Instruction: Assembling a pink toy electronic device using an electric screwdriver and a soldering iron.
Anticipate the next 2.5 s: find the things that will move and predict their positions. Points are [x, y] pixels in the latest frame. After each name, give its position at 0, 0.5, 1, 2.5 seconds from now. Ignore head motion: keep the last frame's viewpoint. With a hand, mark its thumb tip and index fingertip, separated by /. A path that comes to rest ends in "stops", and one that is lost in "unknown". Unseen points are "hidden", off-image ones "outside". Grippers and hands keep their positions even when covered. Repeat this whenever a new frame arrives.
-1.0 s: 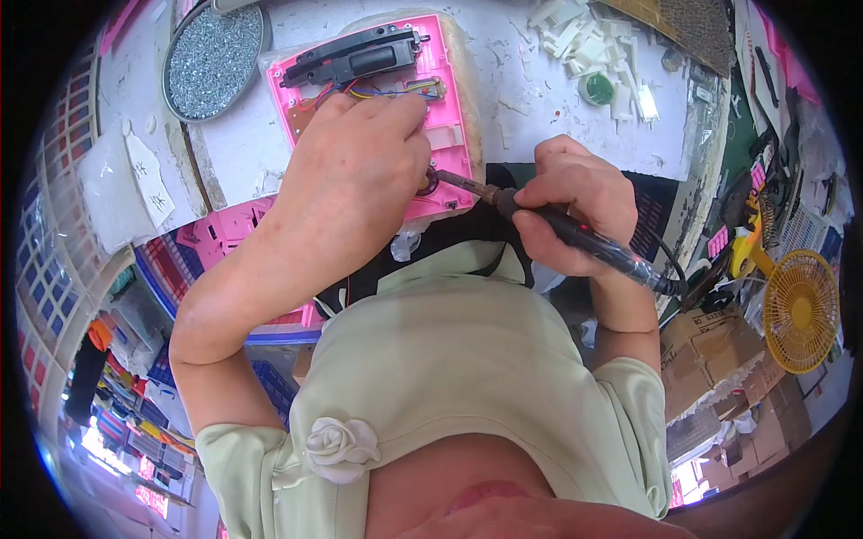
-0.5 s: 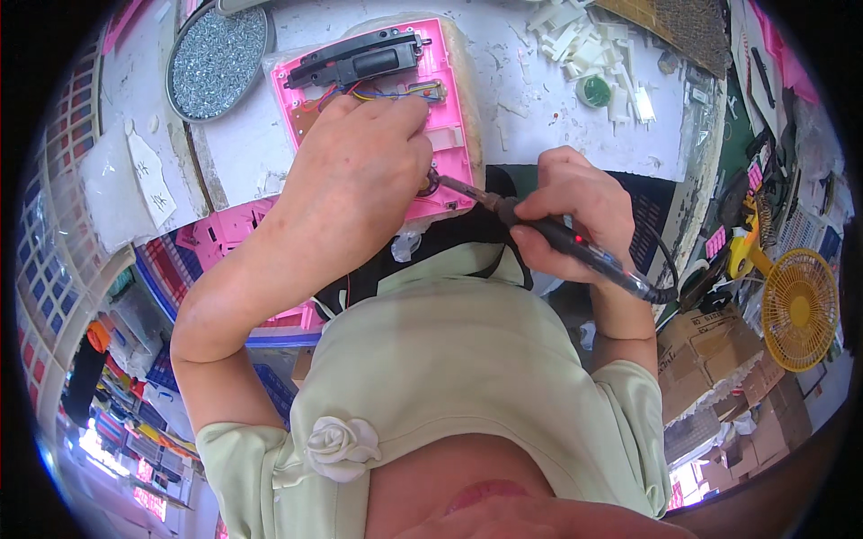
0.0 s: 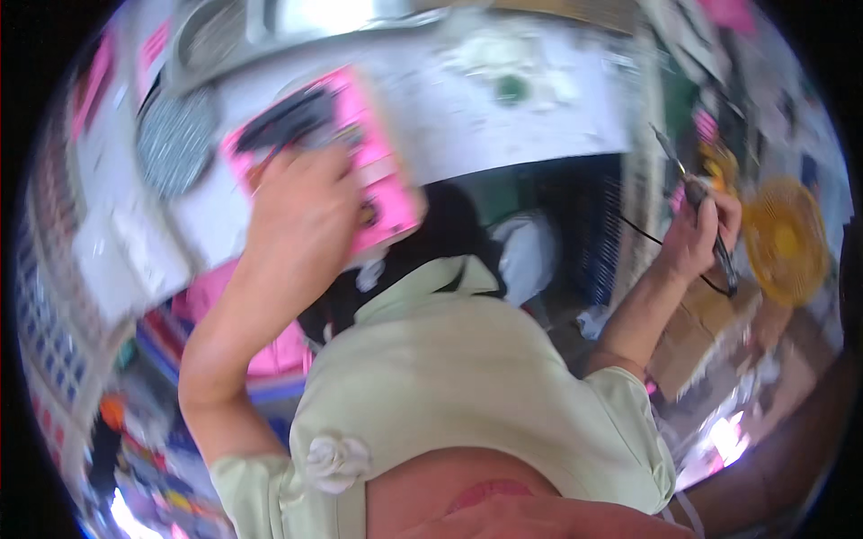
black soldering iron: [701, 206] [749, 239] [742, 199] [742, 199]
left hand: [353, 210]/[346, 204] [343, 201]/[345, 196] [332, 229]/[344, 199] [334, 198]/[326, 163]
right hand: [708, 196]/[709, 193] [746, 201]/[744, 204] [603, 153]/[609, 129] [390, 154]/[394, 137]

